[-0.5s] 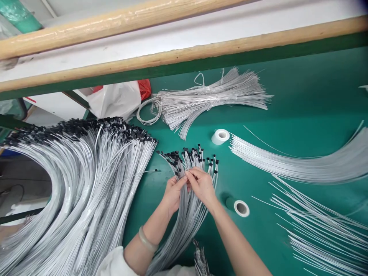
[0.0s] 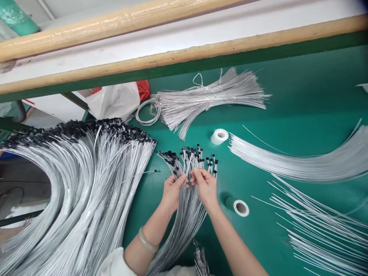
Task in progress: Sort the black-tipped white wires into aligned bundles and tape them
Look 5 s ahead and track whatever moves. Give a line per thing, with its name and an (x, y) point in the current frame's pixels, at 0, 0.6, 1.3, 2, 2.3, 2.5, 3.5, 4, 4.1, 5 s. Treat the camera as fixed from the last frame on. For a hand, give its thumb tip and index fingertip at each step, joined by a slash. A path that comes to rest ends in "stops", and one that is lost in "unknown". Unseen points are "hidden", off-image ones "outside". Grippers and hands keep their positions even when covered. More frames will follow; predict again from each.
right hand: (194, 169)/(191, 173) (198, 168)/(198, 168) (198, 164)/(196, 168) (187, 169)/(186, 176) (197, 168)/(195, 172) (199, 168)/(208, 159) (191, 169)/(192, 172) (194, 165)/(194, 170) (194, 165)/(193, 169) (197, 165)/(196, 164)

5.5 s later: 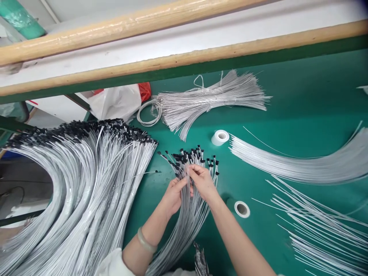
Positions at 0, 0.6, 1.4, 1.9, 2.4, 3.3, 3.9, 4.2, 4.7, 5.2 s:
left hand: (188, 176)/(191, 182) (188, 174)/(190, 180) (188, 178)/(191, 176) (188, 174)/(189, 177) (190, 178)/(192, 180) (185, 173)/(188, 176) stops
right hand: (186, 168)/(185, 171) (184, 169)/(186, 169) (194, 165)/(193, 169) (199, 166)/(205, 161) (188, 171)/(188, 173) (198, 168)/(200, 165) (187, 171)/(189, 173) (194, 169)/(195, 174) (184, 171)/(185, 174) (187, 171)/(188, 177)

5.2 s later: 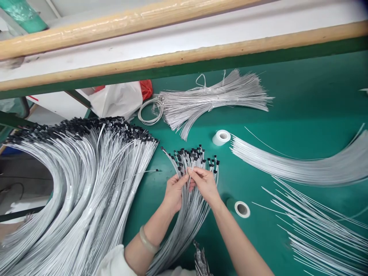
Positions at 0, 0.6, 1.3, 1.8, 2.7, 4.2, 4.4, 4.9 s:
right hand: (188, 170)/(189, 176) (199, 168)/(204, 160) (188, 166)/(186, 170) (190, 166)/(187, 168) (189, 169)/(190, 171) (189, 169)/(187, 167) (192, 168)/(187, 171) (197, 168)/(197, 166)

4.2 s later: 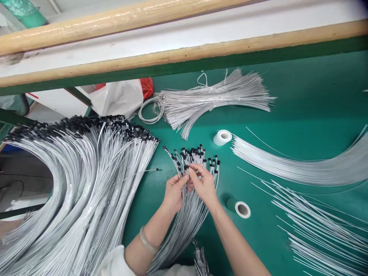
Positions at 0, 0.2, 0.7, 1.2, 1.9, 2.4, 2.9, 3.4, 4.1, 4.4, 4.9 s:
left hand: (190, 175)/(190, 175) (190, 175)/(191, 174) (187, 173)/(186, 173) (193, 177)/(193, 176) (190, 175)/(189, 176) (194, 178)/(194, 180) (189, 174)/(188, 175) (194, 177)/(193, 181) (194, 179)/(194, 178) (196, 180)/(195, 181) (189, 175)/(189, 176)
right hand: (190, 169)/(188, 166) (193, 167)/(188, 170) (198, 167)/(198, 165) (188, 172)/(189, 177) (199, 168)/(205, 163) (185, 170)/(185, 170) (200, 166)/(199, 169) (183, 174)/(185, 177) (191, 174)/(192, 177) (189, 173)/(193, 176) (198, 169)/(199, 169)

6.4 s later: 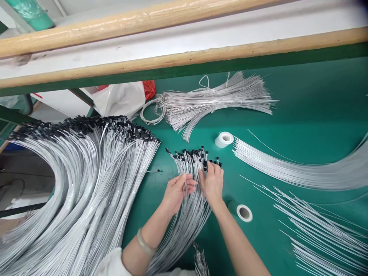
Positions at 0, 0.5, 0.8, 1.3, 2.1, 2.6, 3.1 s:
left hand: (186, 172)/(193, 176) (197, 180)/(203, 191) (197, 179)/(204, 184) (196, 178)/(202, 186) (193, 179)/(199, 178) (190, 178)/(195, 178) (200, 186)/(201, 191)
right hand: (202, 168)/(205, 162) (192, 168)/(189, 173) (195, 168)/(192, 169) (198, 169)/(196, 169) (202, 167)/(202, 167) (205, 169)/(208, 162) (194, 171)/(189, 174)

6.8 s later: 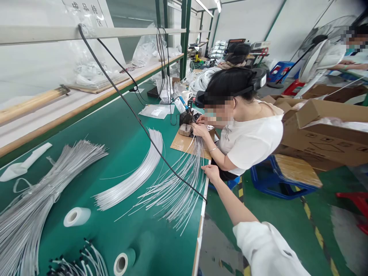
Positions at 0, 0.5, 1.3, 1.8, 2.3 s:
few loose black-tipped white wires: (194, 184) (194, 188) (184, 216) (178, 210) (173, 212)

